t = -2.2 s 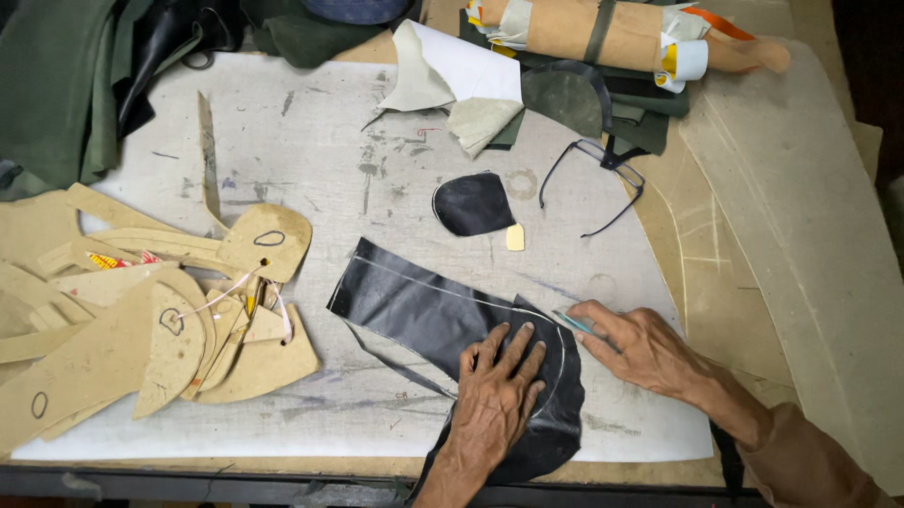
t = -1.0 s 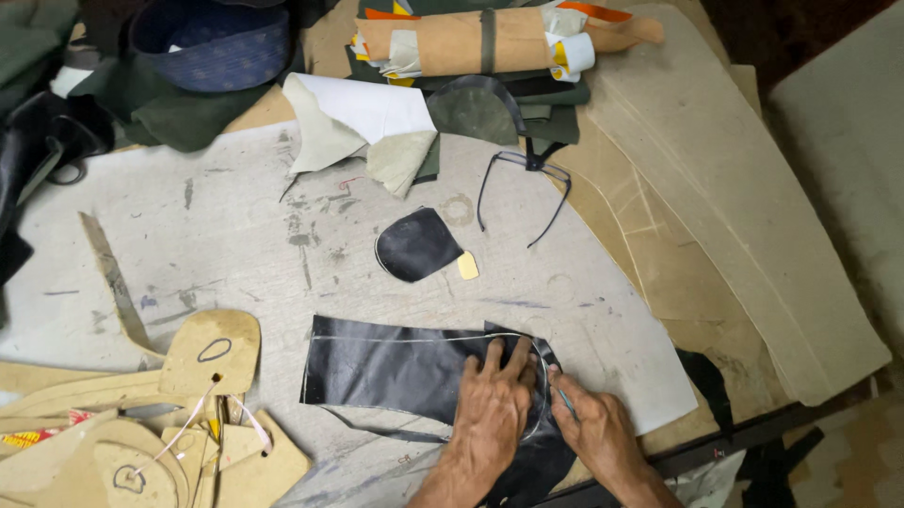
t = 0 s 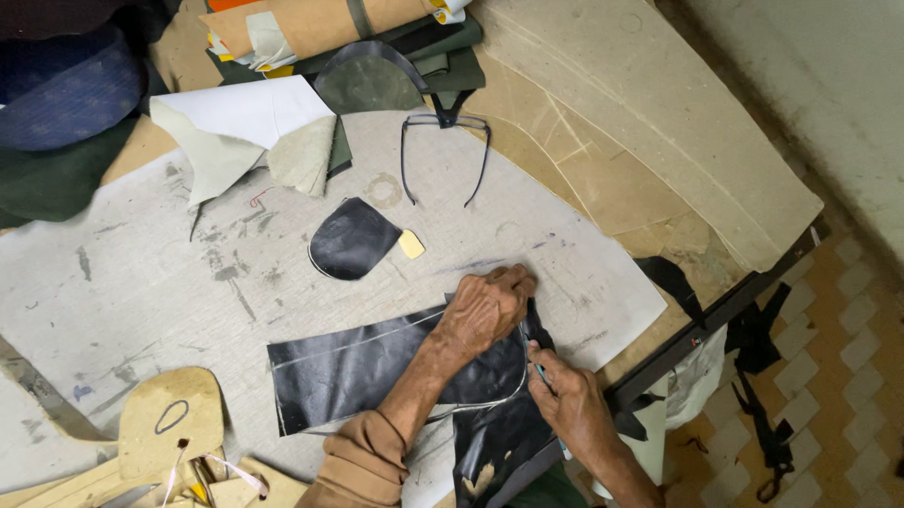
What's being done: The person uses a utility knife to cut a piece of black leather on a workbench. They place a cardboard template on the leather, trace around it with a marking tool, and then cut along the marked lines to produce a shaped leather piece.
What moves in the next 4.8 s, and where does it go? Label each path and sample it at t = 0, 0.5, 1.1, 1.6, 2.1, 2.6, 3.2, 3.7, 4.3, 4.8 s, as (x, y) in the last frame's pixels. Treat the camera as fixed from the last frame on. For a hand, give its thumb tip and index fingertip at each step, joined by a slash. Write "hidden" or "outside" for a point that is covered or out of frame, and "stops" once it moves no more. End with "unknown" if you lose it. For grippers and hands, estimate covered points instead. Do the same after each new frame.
teal utility knife: (544, 377) (542, 417) (529, 453) (507, 462) (484, 469) (468, 472) (462, 476) (572, 500) (602, 349) (438, 396)
large shaped black leather piece: (388, 370) (381, 361) (384, 356) (380, 353) (376, 348) (372, 347) (372, 345) (393, 355) stops
ragged black leather offcut: (497, 437) (497, 432) (496, 438) (489, 431) (524, 405) (524, 409) (528, 407) (533, 413) outside outside
left hand: (520, 297)/(522, 288) (546, 291)/(555, 281) (585, 306)/(594, 295) (604, 319)/(609, 315) (603, 331)/(614, 326) (605, 333)/(612, 326) (605, 331)/(615, 323) (546, 355)/(549, 336) outside (261, 504)/(249, 479)
right hand: (528, 372)/(529, 353) (525, 394)/(528, 370) (520, 413)/(522, 397) (507, 425)/(510, 407) (492, 425)/(500, 411) (481, 430)/(489, 415) (480, 430)/(485, 419) (568, 462)/(577, 441) (592, 341)/(585, 323) (447, 411)/(426, 382)

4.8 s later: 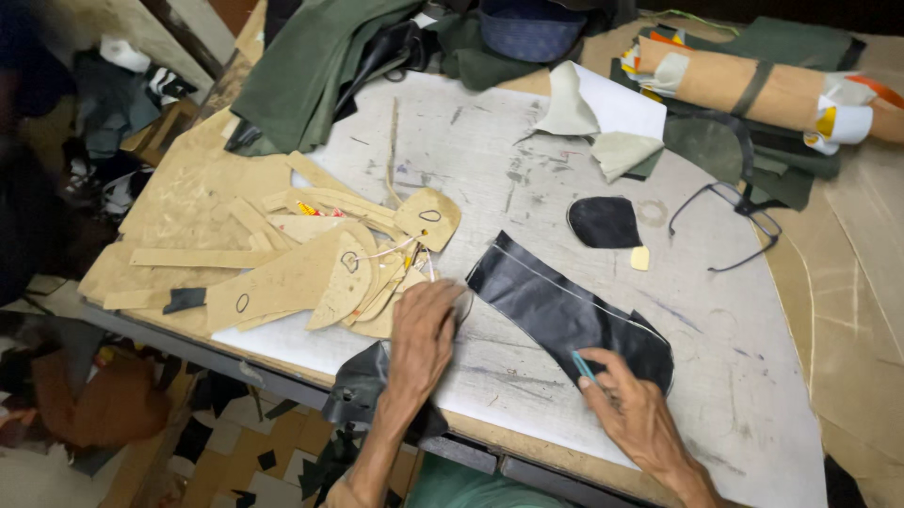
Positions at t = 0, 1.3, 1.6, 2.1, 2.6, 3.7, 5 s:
teal utility knife: (586, 370) (731, 331) (727, 369) (671, 350) (665, 465) (587, 274) (562, 263)
large shaped black leather piece: (568, 313) (568, 313) (568, 313) (573, 330) (555, 379) (539, 314) (543, 315)
ragged black leather offcut: (370, 392) (390, 374) (374, 493) hidden hidden hidden hidden
left hand: (449, 310)/(457, 291) (356, 357)/(324, 333) (385, 460)/(388, 433) (468, 302)/(464, 277) (495, 278)/(490, 281) (521, 239)/(522, 219) (545, 221)/(542, 201)
right hand: (585, 384)/(585, 354) (716, 319)/(725, 312) (727, 369)/(731, 360) (650, 367)/(663, 347) (624, 441)/(626, 458) (579, 270)/(580, 249) (549, 260)/(545, 242)

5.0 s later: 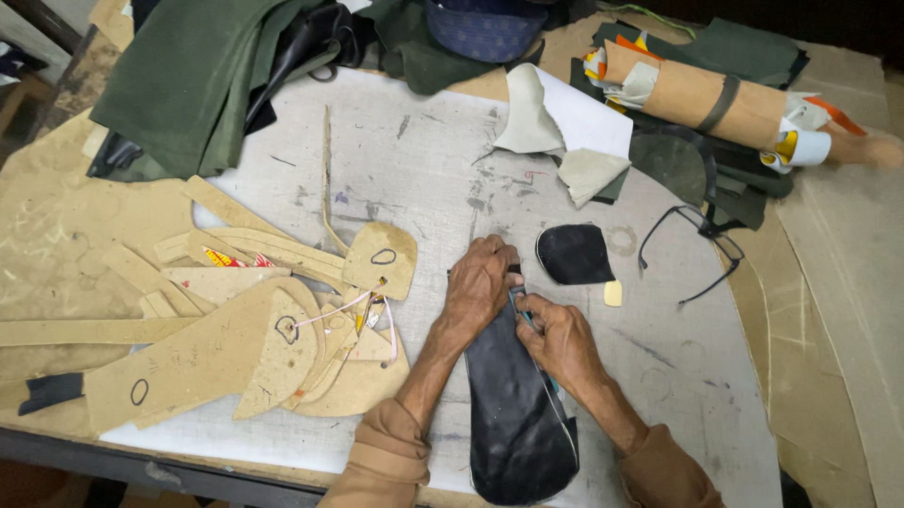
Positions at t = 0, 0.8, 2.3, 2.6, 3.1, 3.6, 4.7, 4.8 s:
teal utility knife: (534, 327) (547, 388) (585, 476) (587, 484) (589, 491) (587, 504) outside outside
large shaped black leather piece: (514, 388) (508, 396) (508, 399) (506, 414) (494, 376) (490, 376) (515, 405) (517, 406)
narrow black leather strip: hidden (522, 319) (519, 307) (499, 292) stops
small dark leather scrap: hidden hidden (564, 430) (564, 430) (563, 436) hidden (399, 316) (399, 316)
left hand: (516, 277)/(514, 254) (511, 271)/(505, 266) (474, 256)/(481, 248) (537, 348)/(551, 344) (547, 437)/(563, 429) (559, 446)/(566, 436) (478, 417)/(434, 379) (490, 423)/(454, 378)
right hand: (521, 324)/(517, 302) (542, 394)/(537, 362) (574, 472)/(574, 462) (573, 474)/(575, 471) (577, 487)/(577, 479) (575, 500)/(572, 482) outside/(657, 496) (668, 501)/(669, 480)

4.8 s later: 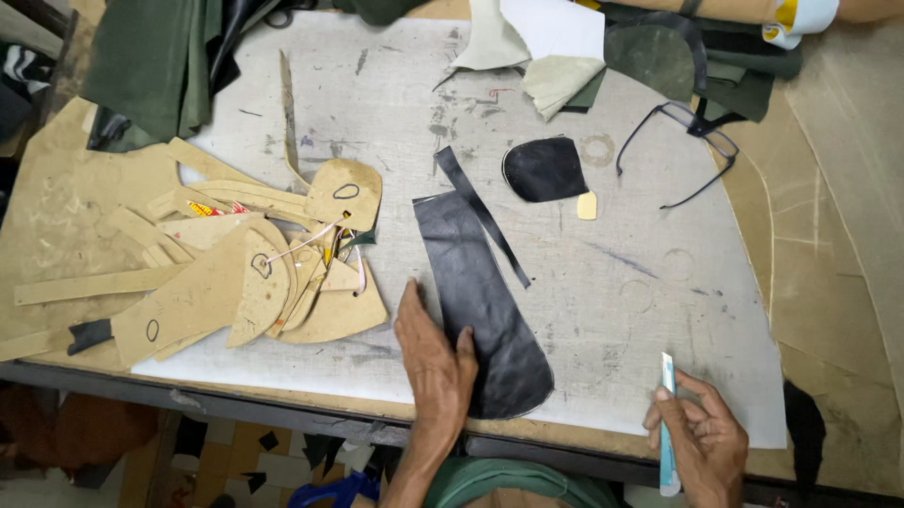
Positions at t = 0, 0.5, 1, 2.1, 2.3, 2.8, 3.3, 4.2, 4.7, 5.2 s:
teal utility knife: (667, 423) (687, 471) (738, 480) (660, 460) (809, 395) outside hidden hidden hidden hidden
large shaped black leather piece: (483, 310) (534, 363) (532, 353) (519, 337) (525, 339) (603, 389) (860, 289) hidden hidden hidden
narrow black leather strip: (483, 214) (483, 214) (483, 214) (483, 214) (483, 214) (483, 214) (484, 191) hidden hidden hidden
tied bunch of cardboard templates: (261, 268) (261, 268) (261, 268) (261, 268) (261, 268) (261, 268) (261, 268) (293, 249) (271, 262) (249, 268)
left hand: (460, 330)/(411, 285) (524, 336)/(535, 305) (571, 347)/(598, 327) (603, 373)/(631, 345) (590, 343)/(583, 298) (680, 381)/(660, 366) (527, 264)/(538, 251) (337, 190)/(336, 172) (203, 252)/(215, 255) (286, 311)/(286, 315)
right hand: (655, 397)/(661, 379) (668, 433)/(668, 411) (715, 440)/(718, 418) (650, 466)/(646, 429) (794, 415)/(800, 394) (654, 391)/(655, 370) (828, 343)/(896, 333) (394, 252)/(412, 203) (347, 297)/(337, 244) (337, 315)/(333, 301)

